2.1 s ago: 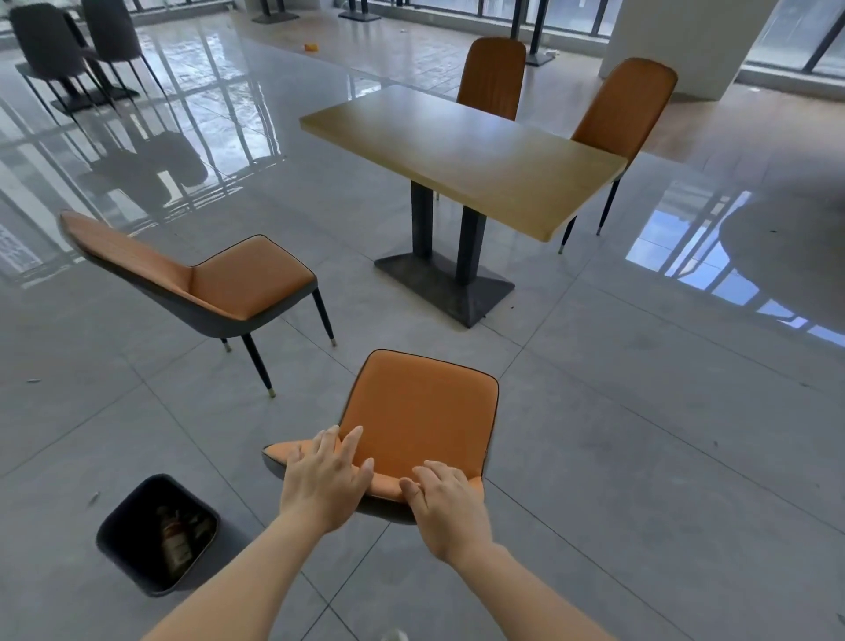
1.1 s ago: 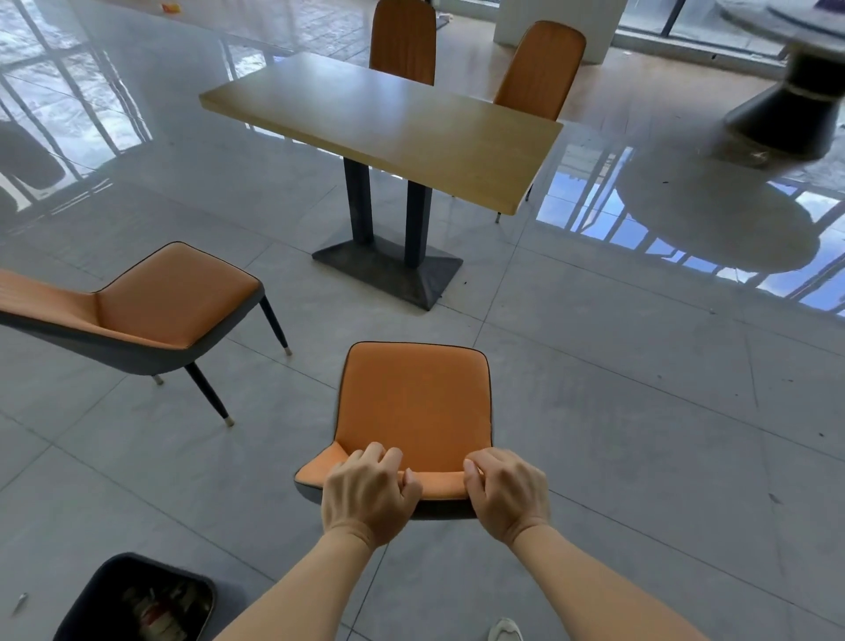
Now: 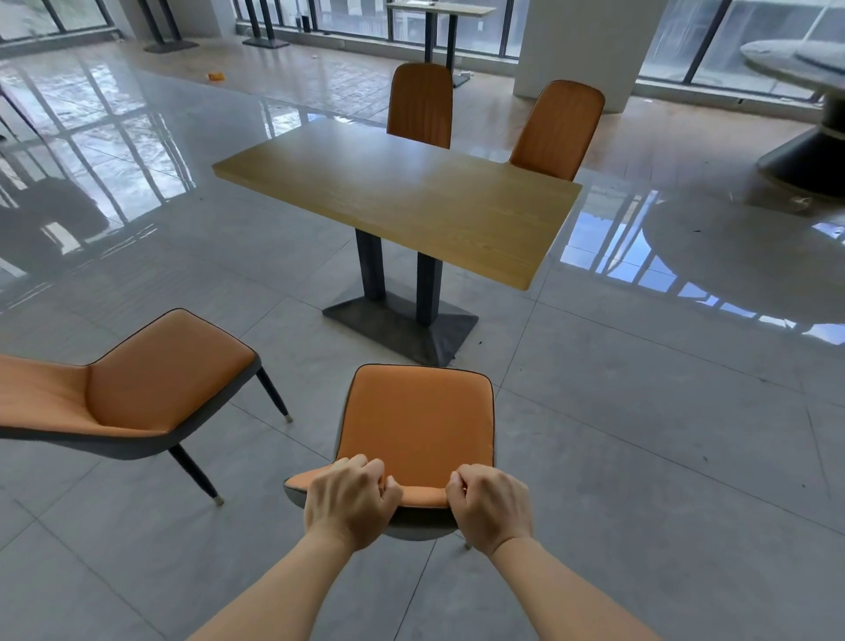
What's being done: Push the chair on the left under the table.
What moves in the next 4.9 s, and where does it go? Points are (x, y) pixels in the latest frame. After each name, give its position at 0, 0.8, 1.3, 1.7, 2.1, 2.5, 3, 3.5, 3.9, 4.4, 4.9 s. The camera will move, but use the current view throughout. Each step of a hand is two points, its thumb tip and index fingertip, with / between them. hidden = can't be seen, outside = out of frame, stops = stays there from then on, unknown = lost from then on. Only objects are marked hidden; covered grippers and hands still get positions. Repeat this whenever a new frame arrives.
orange padded chair: (415, 443) (410, 376) (418, 375) (418, 381) (409, 394) stops
left hand: (388, 477)/(371, 498) (391, 363)/(377, 379) (392, 359)/(381, 374) (381, 359)/(374, 366) (314, 344)/(310, 341) (111, 369)/(111, 356) outside outside outside outside outside
right hand: (456, 472)/(463, 499) (448, 374)/(453, 396) (444, 362)/(446, 382) (439, 366)/(442, 386) (376, 347)/(387, 346) (202, 349)/(230, 323) outside outside outside outside outside

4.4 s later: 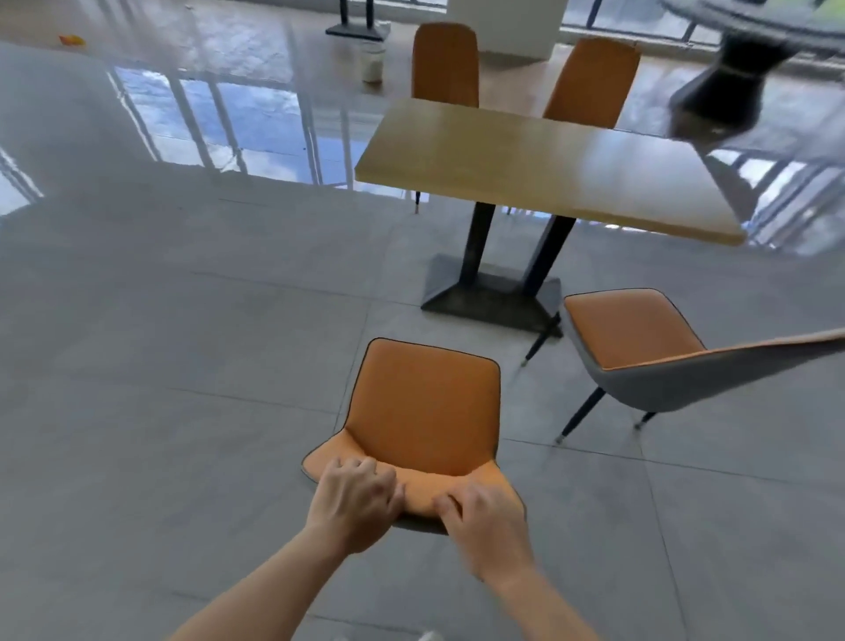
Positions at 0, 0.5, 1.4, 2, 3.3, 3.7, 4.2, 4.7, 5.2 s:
orange padded chair: (416, 436) (419, 438) (424, 411) (435, 371) (433, 311) (432, 306) (430, 304) (427, 297) (423, 272)
left hand: (397, 484)/(375, 501) (401, 480)/(374, 494) (407, 435)/(384, 449) (429, 363)/(410, 376) (413, 280)/(396, 286) (408, 275)/(392, 280) (408, 273)/(392, 281) (369, 250)/(368, 260) (241, 177)/(242, 173)
right hand: (438, 491)/(447, 506) (443, 491)/(454, 520) (454, 440)/(462, 462) (469, 374)/(475, 396) (447, 285)/(450, 307) (441, 282)/(445, 302) (438, 281)/(443, 304) (416, 251)/(424, 272) (284, 169)/(298, 180)

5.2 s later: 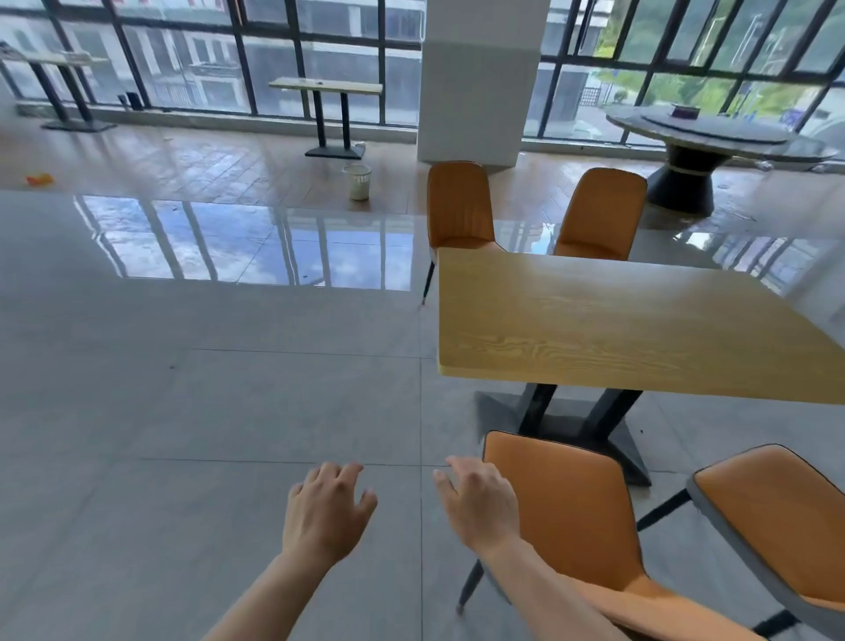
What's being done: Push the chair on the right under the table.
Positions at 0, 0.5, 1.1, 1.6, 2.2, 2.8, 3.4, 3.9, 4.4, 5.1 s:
left hand: (370, 481)/(360, 459) (285, 388)/(278, 381) (275, 293)/(269, 290) (277, 231)/(276, 230) (318, 204)/(318, 194) (355, 173)/(358, 168) (396, 150)/(400, 146) (456, 153)/(465, 152) (474, 153)/(482, 156) (472, 168)/(474, 178)
right hand: (440, 467)/(447, 464) (348, 373)/(361, 367) (329, 285)/(338, 281) (322, 231)/(332, 232) (360, 192)/(366, 194) (387, 165)/(393, 167) (417, 155)/(423, 156) (464, 154)/(471, 155) (473, 152)/(475, 154) (460, 170)/(455, 178)

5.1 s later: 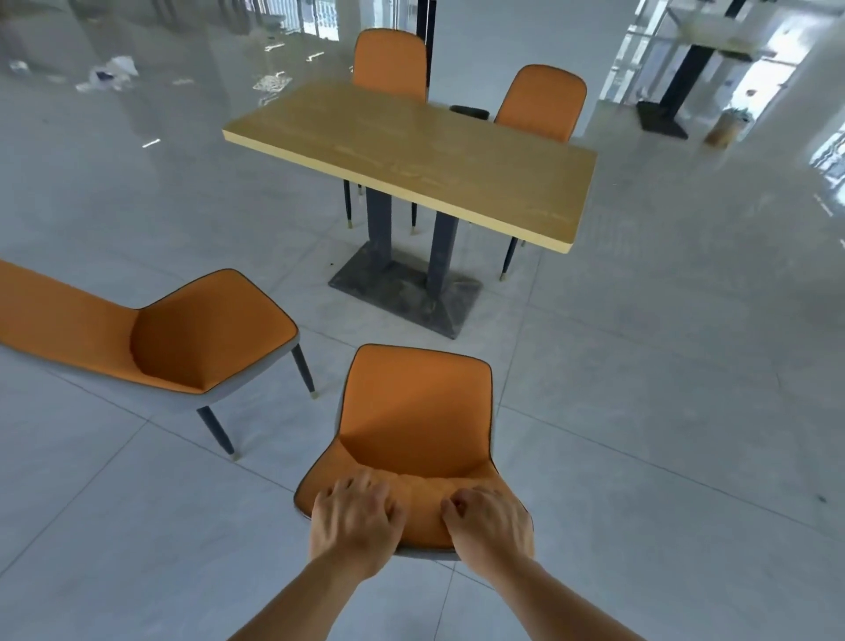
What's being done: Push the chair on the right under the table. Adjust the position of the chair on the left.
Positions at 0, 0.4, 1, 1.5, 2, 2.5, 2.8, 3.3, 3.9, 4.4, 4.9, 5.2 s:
orange padded chair: (416, 449) (413, 442) (412, 408) (413, 386) (416, 363) (424, 336) (426, 331) (428, 323) (429, 331) stops
left hand: (397, 488)/(387, 489) (403, 484)/(392, 489) (401, 422)/(391, 429) (397, 384)/(385, 394) (403, 350)/(393, 362) (416, 311)/(404, 323) (420, 303)/(407, 317) (397, 299)/(399, 296) (254, 301)/(254, 281) (114, 292)/(127, 268) outside outside
right hand: (448, 492)/(454, 506) (453, 489)/(465, 518) (445, 432)/(454, 459) (447, 399)/(454, 423) (451, 362)/(458, 381) (464, 319)/(471, 335) (465, 312)/(470, 329) (450, 300)/(460, 320) (348, 281)/(353, 274) (194, 304)/(211, 290) (33, 307)/(61, 290) outside

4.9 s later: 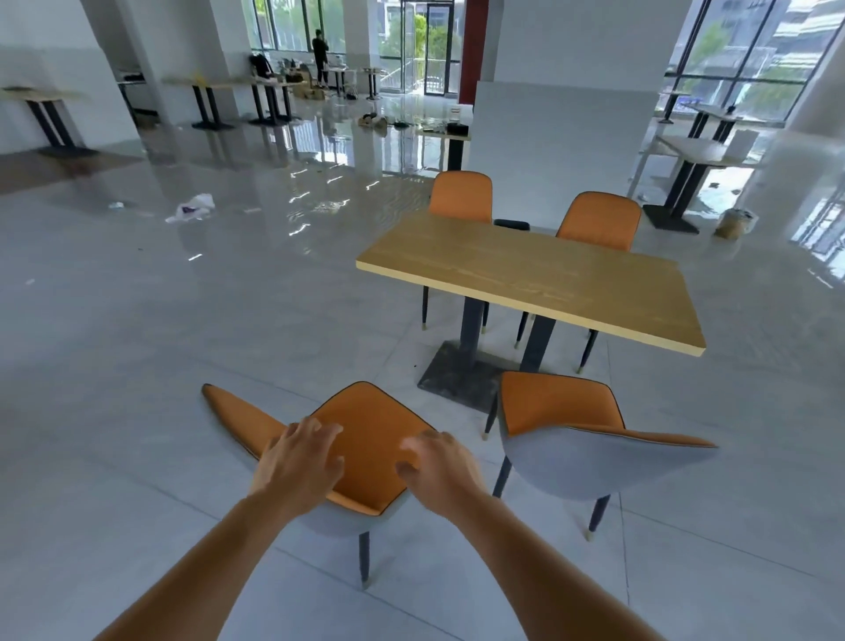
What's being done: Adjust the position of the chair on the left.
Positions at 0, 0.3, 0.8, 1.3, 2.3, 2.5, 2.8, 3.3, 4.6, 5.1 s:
orange padded chair: (346, 463) (346, 463) (346, 463) (345, 450) (374, 427) (379, 421) (385, 410) (391, 391) (397, 379) (397, 380)
left hand: (343, 450)/(340, 421) (296, 447)/(297, 422) (234, 412)/(245, 402) (244, 400)/(244, 409) (296, 378)/(283, 390) (306, 372)/(291, 385) (321, 363)/(307, 373) (336, 342)/(323, 352) (348, 316)/(341, 329) (340, 318)/(343, 323)
right hand: (398, 454)/(401, 435) (340, 462)/(345, 446) (254, 425)/(259, 438) (251, 407)/(252, 438) (313, 384)/(316, 410) (322, 377)/(327, 402) (340, 364)/(343, 386) (354, 344)/(356, 365) (367, 324)/(369, 340) (375, 317)/(374, 332)

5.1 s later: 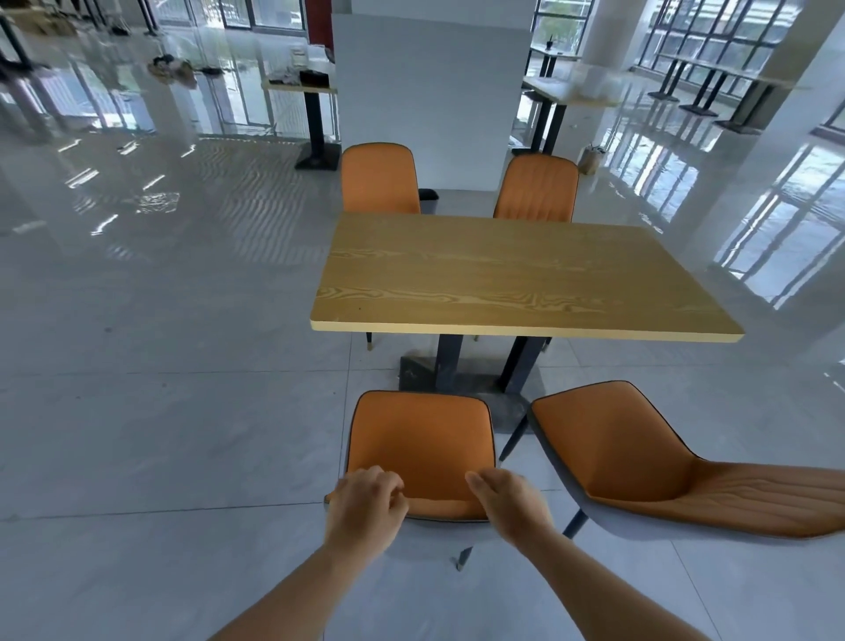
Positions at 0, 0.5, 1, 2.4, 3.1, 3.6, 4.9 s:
orange padded chair: (422, 473) (430, 478) (430, 474) (446, 488) (446, 499) (447, 497) (466, 501)
left hand: (398, 488)/(399, 490) (420, 528)/(396, 492) (432, 531)/(403, 495) (462, 529)/(426, 533) (450, 545)/(420, 533) (448, 543)/(419, 534) (466, 520)/(435, 513)
right hand: (469, 472)/(485, 504) (459, 490)/(476, 518) (480, 487)/(502, 523) (485, 532)/(485, 505) (488, 519)/(512, 549) (500, 516)/(518, 555) (510, 510)/(516, 519)

